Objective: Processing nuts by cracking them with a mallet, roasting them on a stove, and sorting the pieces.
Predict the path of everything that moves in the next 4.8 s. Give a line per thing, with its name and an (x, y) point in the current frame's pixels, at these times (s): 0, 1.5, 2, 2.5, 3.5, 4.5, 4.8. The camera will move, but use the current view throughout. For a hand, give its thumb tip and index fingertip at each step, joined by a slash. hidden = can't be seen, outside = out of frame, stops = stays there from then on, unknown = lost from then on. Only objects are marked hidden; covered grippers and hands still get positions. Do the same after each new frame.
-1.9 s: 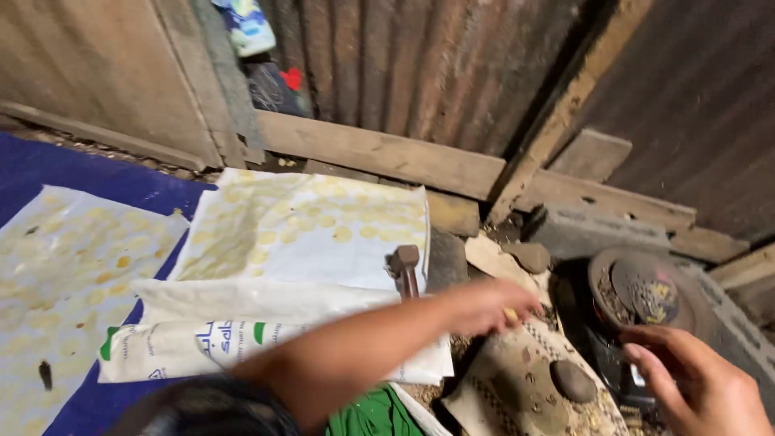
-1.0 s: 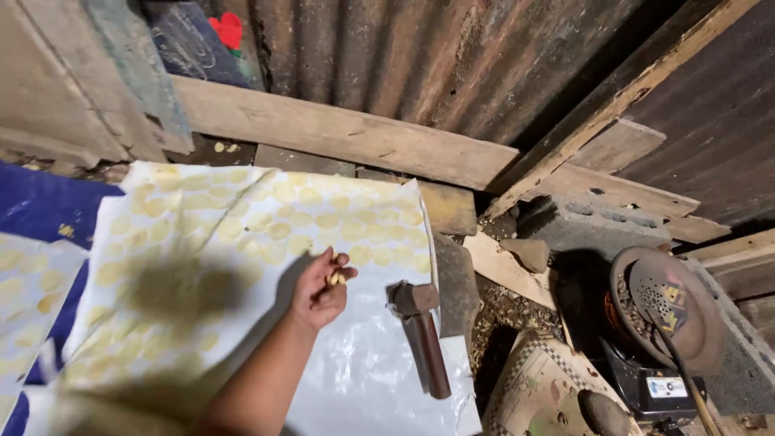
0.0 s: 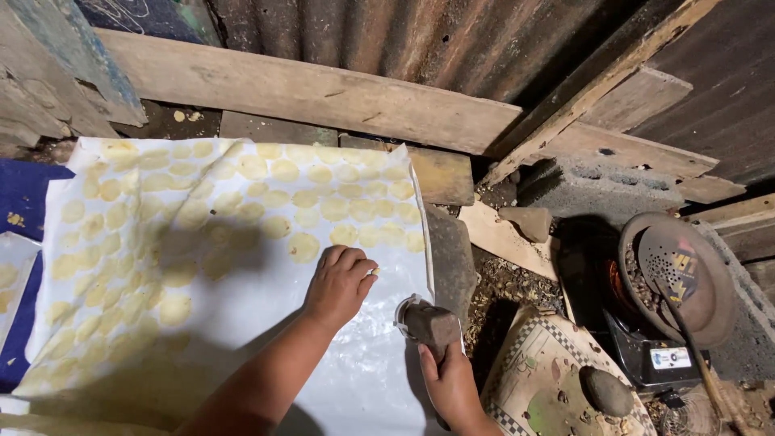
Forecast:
wooden-handled mallet: (436, 343) (432, 266) (421, 278) (417, 253) (391, 263) (392, 262) (394, 248)
left hand: (373, 277)/(374, 267) (384, 267)/(380, 268) (364, 285)/(361, 270) (360, 276)/(362, 272) (337, 272)/(342, 262) (329, 297)/(330, 285) (309, 296)/(318, 283)
right hand: (424, 353)/(435, 343) (416, 269)/(433, 266) (412, 284)/(431, 280) (409, 259)/(429, 254) (382, 276)/(405, 268) (383, 271)/(407, 264) (387, 256)/(412, 244)

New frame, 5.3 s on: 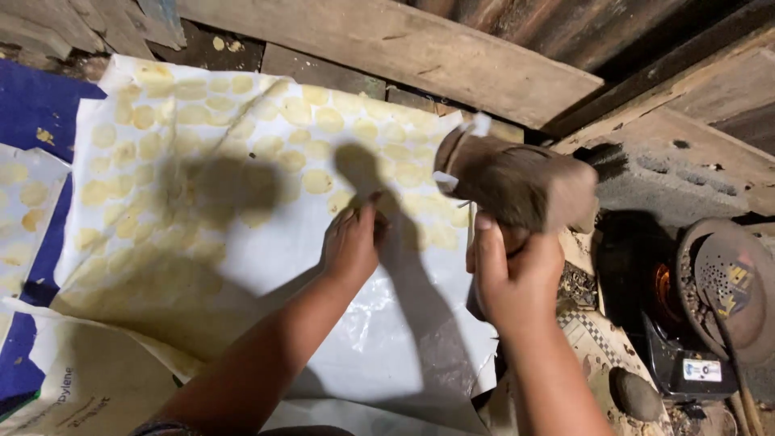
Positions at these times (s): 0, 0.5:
wooden-handled mallet: (511, 212) (431, 220)
left hand: (374, 234)/(377, 190) (346, 242)/(342, 217)
right hand: (481, 225)/(483, 225) (416, 226)/(440, 223)

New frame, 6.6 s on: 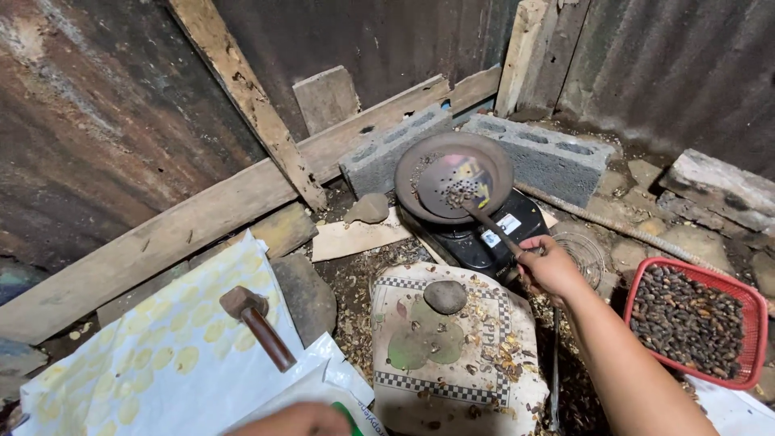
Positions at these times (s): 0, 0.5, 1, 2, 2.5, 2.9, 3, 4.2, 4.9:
round grey stone: (444, 297) (444, 297) (444, 297) (444, 297) (444, 297) (448, 306) (456, 325) (439, 338) (428, 331)
perforated metal skimmer: (477, 213) (473, 204) (492, 178) (470, 179) (472, 208) stops
white sack with green print: (317, 397) outside stops
left hand: outside/(338, 423) (382, 230)/(394, 227) (399, 268)/(409, 272) (434, 359)/(434, 346) (426, 352)/(423, 346) (443, 360)/(436, 351) (436, 361)/(434, 346) (413, 364)/(412, 357) (410, 358)/(410, 347)
right hand: (517, 254)/(522, 249) (524, 255)/(523, 244) (537, 234)/(546, 211) (509, 239)/(513, 222) (441, 350)/(440, 340) (451, 321)/(444, 296) (459, 346)/(454, 316) (438, 348)/(441, 324) (426, 343)/(427, 315)

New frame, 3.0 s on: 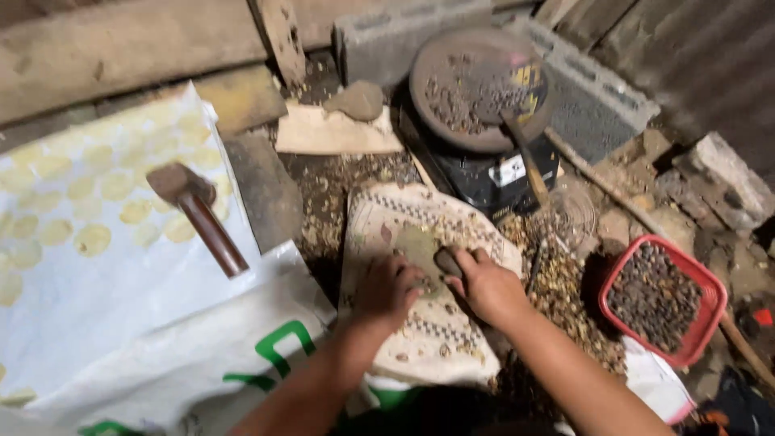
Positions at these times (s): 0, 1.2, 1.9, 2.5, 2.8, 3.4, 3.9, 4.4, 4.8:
round grey stone: (451, 262) (432, 272) (422, 263) (410, 276) (425, 263) (429, 269) (426, 267) (437, 273) (419, 262)
left hand: (418, 293)/(419, 278) (397, 293)/(397, 286) (396, 287)/(398, 276) (399, 286)/(395, 268) (393, 285)/(396, 274) (398, 282)/(400, 277) (401, 275)/(400, 263) (409, 280)/(405, 275) (391, 274)/(393, 271)
right hand: (451, 284)/(452, 252) (432, 284)/(438, 259) (420, 276)/(425, 246) (409, 293)/(409, 264) (424, 273)/(430, 251) (429, 285)/(430, 257) (423, 279)/(431, 256) (439, 292)/(439, 262) (418, 274)/(423, 245)

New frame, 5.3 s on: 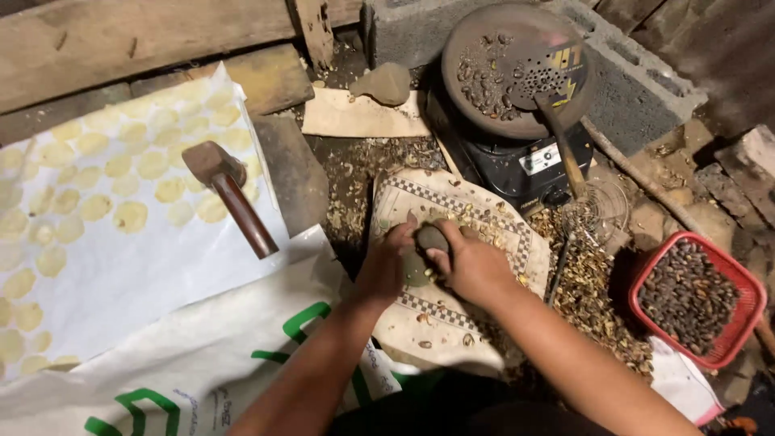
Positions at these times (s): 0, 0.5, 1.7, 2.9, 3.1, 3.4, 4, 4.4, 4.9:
wooden-handled mallet: (229, 193) (229, 193) (229, 193) (229, 193) (229, 193) (229, 193) (229, 193) (229, 193) (224, 151)
round grey stone: (432, 239) (424, 232) (450, 231) (487, 235) stops
white sack with green print: (200, 357) (200, 357) (200, 357) (200, 357) (200, 357) (200, 357) (162, 411) outside outside
handful of nuts with pale kernels: (438, 271) (438, 271) (438, 271) (438, 271) (431, 250) (358, 246) outside outside outside
left hand: (404, 249)/(413, 219) (394, 261)/(396, 258) (403, 262)/(395, 232) (403, 244)/(407, 242) (415, 239)/(414, 237) (393, 237)/(402, 234) (22, 121)/(47, 122) (111, 198)/(114, 191) (133, 220)/(119, 217)
right hand: (433, 255)/(435, 224) (426, 248)/(427, 224) (451, 245)/(453, 218) (466, 271)/(464, 262) (454, 255)/(448, 242) (442, 270)/(443, 266) (274, 282)/(239, 270) (233, 267)/(232, 250) (245, 157)/(261, 147)

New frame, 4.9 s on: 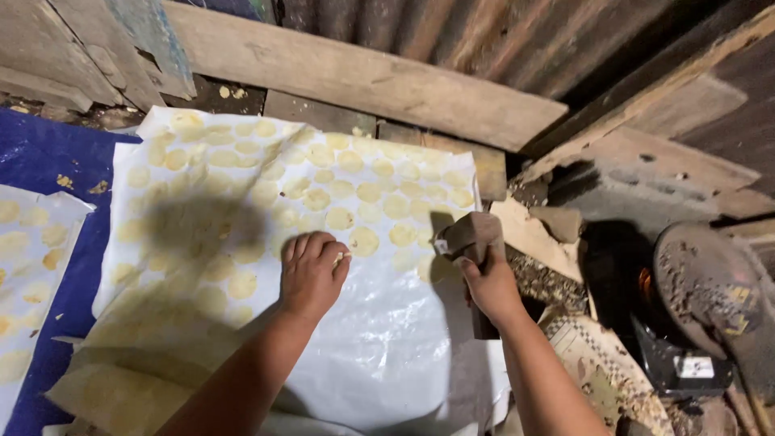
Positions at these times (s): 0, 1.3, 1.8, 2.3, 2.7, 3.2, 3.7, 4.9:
wooden-handled mallet: (477, 259) (422, 261) (417, 275) (398, 293) (396, 289) (409, 299) (392, 288) (387, 256)
left hand: (348, 259)/(344, 252) (341, 259)/(335, 223) (370, 273)/(372, 249) (344, 283)/(340, 267) (331, 277)/(328, 272) (349, 270)/(344, 265) (325, 272)/(326, 265) (322, 282)/(331, 262)
right hand: (468, 260)/(475, 254) (411, 263)/(431, 266) (405, 278)/(426, 278) (388, 302)/(411, 291) (388, 298)/(404, 288) (398, 307)/(421, 304) (380, 296)/(404, 293) (385, 270)/(397, 277)

